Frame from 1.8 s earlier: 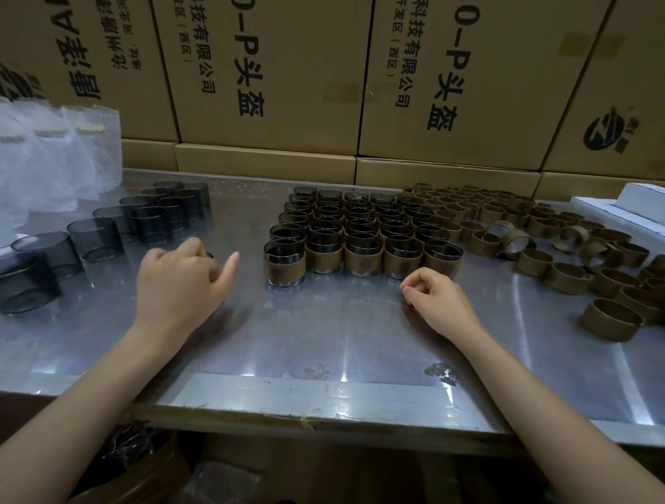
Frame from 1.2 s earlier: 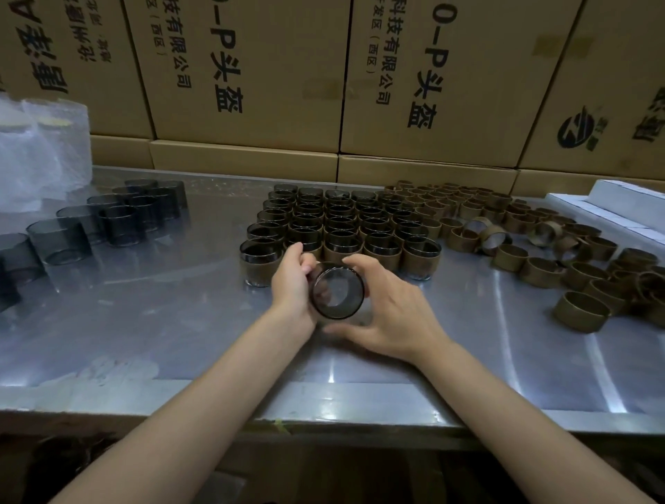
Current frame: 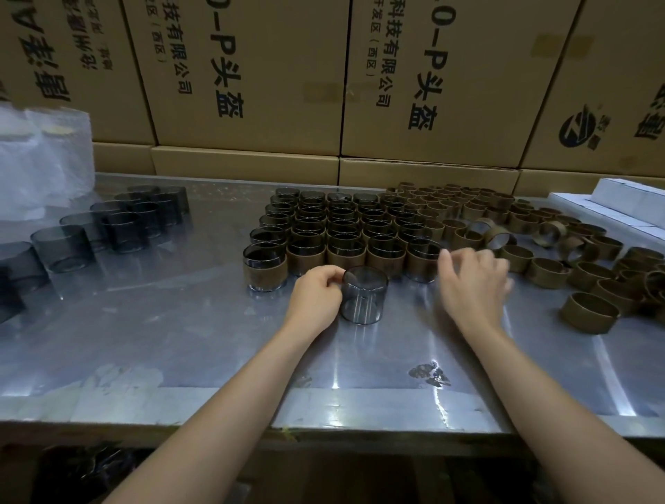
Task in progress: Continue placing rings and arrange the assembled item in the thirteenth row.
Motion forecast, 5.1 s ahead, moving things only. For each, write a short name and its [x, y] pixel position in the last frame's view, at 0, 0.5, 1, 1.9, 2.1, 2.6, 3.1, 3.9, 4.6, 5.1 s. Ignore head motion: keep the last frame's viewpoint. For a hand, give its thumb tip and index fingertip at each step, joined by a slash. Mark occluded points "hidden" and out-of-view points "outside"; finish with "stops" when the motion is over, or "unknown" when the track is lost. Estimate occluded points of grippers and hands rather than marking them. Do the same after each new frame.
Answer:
smoky glass cup: [364, 295] [363, 295] [363, 296] [365, 304] [365, 304] [365, 304] [367, 295] [370, 291] [377, 283] [375, 276]
brown sleeve ring: [516, 258] [510, 254] [493, 254] [381, 268] [376, 268] [370, 277] [367, 274] [372, 265] stops
left hand: [331, 280]/[351, 276] [326, 280]/[353, 278] [327, 279]/[354, 278] [371, 253]/[377, 250] [372, 256]/[368, 270] [366, 260]/[367, 274] [370, 257]/[350, 244] [357, 255]/[357, 250] [360, 241]/[370, 267] [359, 236]/[352, 255]
right hand: [447, 249]/[450, 261] [480, 261]/[507, 261] [482, 267]/[473, 259] [403, 263]/[397, 240] [402, 262]/[394, 240] [386, 269]/[372, 254] [385, 261]/[367, 253] [376, 261]/[372, 250] [389, 251]/[375, 256] [388, 252]/[362, 258]

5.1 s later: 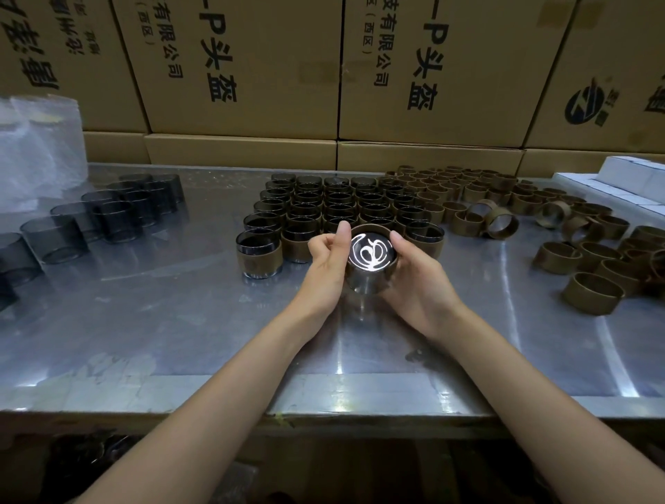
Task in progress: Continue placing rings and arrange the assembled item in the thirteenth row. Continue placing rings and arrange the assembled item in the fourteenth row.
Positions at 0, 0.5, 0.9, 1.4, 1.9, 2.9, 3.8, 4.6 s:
smoky glass cup: [371, 260] [379, 248] [384, 246] [367, 269] [347, 273] [310, 262] [295, 260] [295, 260]
smoky glass cup: [116, 221] [116, 221] [116, 221] [116, 221] [116, 221] [116, 221] [106, 215] [161, 255]
brown sleeve ring: [371, 246] [378, 253] [384, 254] [367, 271] [348, 281] [312, 268] [292, 265] [292, 265]
left hand: [352, 218]/[348, 239] [364, 232]/[379, 252] [364, 245]/[389, 245] [363, 236]/[360, 257] [356, 264]/[344, 240] [300, 255]/[300, 256] [151, 240]/[136, 229] [159, 234]/[171, 227]
right hand: [384, 235]/[358, 242] [402, 234]/[370, 240] [423, 237]/[374, 238] [376, 255]/[373, 255] [364, 280]/[373, 247] [367, 270]/[374, 243] [368, 265]/[368, 249] [369, 267]/[364, 256]

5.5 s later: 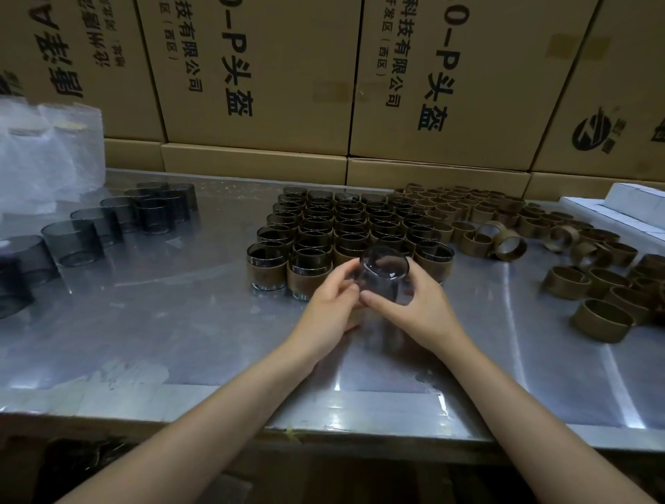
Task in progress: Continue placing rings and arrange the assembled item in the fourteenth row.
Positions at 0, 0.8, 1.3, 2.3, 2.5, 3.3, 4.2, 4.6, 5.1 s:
smoky glass cup: [382, 274] [376, 295] [379, 301] [382, 304] [383, 304] [377, 301] [379, 289] [386, 290] [382, 282]
brown sleeve ring: [476, 244] [476, 244] [477, 242] [468, 233] [486, 237] [386, 271] [381, 267] [390, 262] [387, 253]
left hand: [354, 285]/[366, 260] [339, 298]/[365, 267] [344, 294]/[373, 278] [368, 272]/[384, 264] [397, 291]/[395, 270] [388, 286]/[392, 261] [379, 280]/[383, 264] [385, 273]/[377, 260] [373, 248]/[381, 257]
right hand: [358, 293]/[372, 263] [464, 251]/[453, 254] [460, 265]/[468, 249] [462, 241]/[467, 245] [470, 244]/[488, 243] [399, 254]/[400, 280] [390, 269]/[385, 249] [394, 263]/[384, 249] [399, 253]/[400, 233]

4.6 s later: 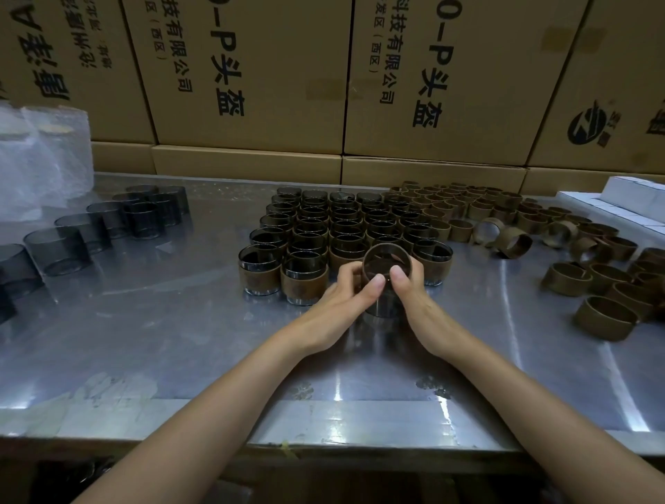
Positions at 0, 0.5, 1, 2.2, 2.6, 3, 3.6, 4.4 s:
smoky glass cup: [383, 292] [379, 284] [376, 283] [399, 276] [381, 302] [380, 305] [367, 293] [350, 280]
brown sleeve ring: [387, 264] [383, 254] [379, 262] [398, 278] [380, 284] [378, 291] [366, 293] [349, 286]
left hand: [382, 275]/[374, 261] [370, 249]/[378, 258] [358, 256]/[369, 258] [379, 267]/[405, 269] [359, 237]/[372, 283] [358, 250]/[369, 290] [353, 253]/[354, 270] [321, 289]/[316, 240]
right hand: [391, 265]/[381, 250] [396, 254]/[396, 233] [397, 252]/[388, 240] [422, 285]/[375, 263] [390, 248]/[364, 277] [402, 248]/[390, 289] [366, 274]/[378, 282] [344, 297]/[345, 259]

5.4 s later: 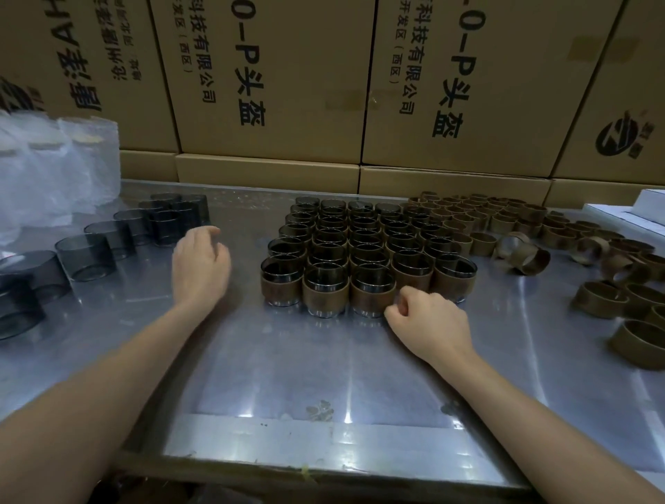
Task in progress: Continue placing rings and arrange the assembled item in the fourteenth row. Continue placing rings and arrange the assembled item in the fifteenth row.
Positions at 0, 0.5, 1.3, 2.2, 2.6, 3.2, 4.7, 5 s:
smoky glass cup: [168, 228] [165, 218] [205, 245] [405, 274] [405, 305] [393, 330] stops
brown sleeve ring: [530, 259] [530, 259] [530, 259] [530, 259] [530, 259] [530, 259] [530, 258] [521, 247]
left hand: [215, 243]/[213, 230] [200, 238]/[186, 227] [209, 234]/[213, 224] [370, 265]/[382, 251] [367, 285]/[386, 307] [384, 290]/[375, 323] [372, 281]/[361, 322] [371, 278]/[362, 318]
right hand: [394, 299]/[408, 315] [392, 295]/[407, 312] [392, 297]/[407, 312] [376, 293]/[397, 255] [377, 326]/[413, 296] [396, 300]/[395, 290] [506, 271]/[512, 264] [517, 256]/[512, 246]

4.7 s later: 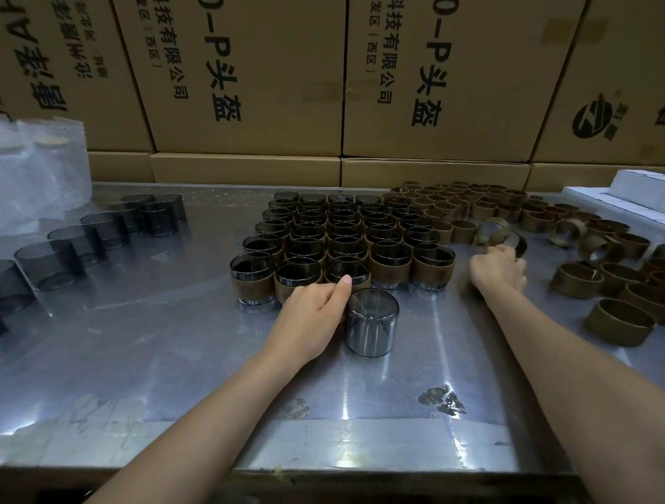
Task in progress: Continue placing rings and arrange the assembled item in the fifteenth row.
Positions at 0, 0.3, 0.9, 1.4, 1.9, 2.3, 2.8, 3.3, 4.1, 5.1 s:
smoky glass cup: [371, 323] [372, 323] [369, 326] [369, 326] [369, 326] [372, 323] [379, 313] [382, 318] [382, 312] [379, 307]
brown sleeve ring: [508, 243] [499, 232] [421, 232] [376, 286] [371, 292] [378, 294] [387, 276] [386, 285] [387, 281] [381, 272]
left hand: [348, 274]/[340, 316] [346, 271]/[340, 312] [339, 263]/[356, 291] [361, 271]/[377, 266] [357, 281]/[378, 275] [365, 283]/[382, 270] [377, 278]/[399, 277] [406, 324]/[390, 279] [397, 331]/[383, 283] [365, 269]/[395, 269]
right hand: [486, 257]/[492, 250] [495, 241]/[490, 232] [441, 247]/[426, 242] [406, 274]/[397, 281] [383, 294]/[371, 278] [390, 294]/[370, 277] [390, 285]/[380, 266] [399, 266]/[361, 276] [405, 271]/[369, 268] [403, 272]/[391, 250]

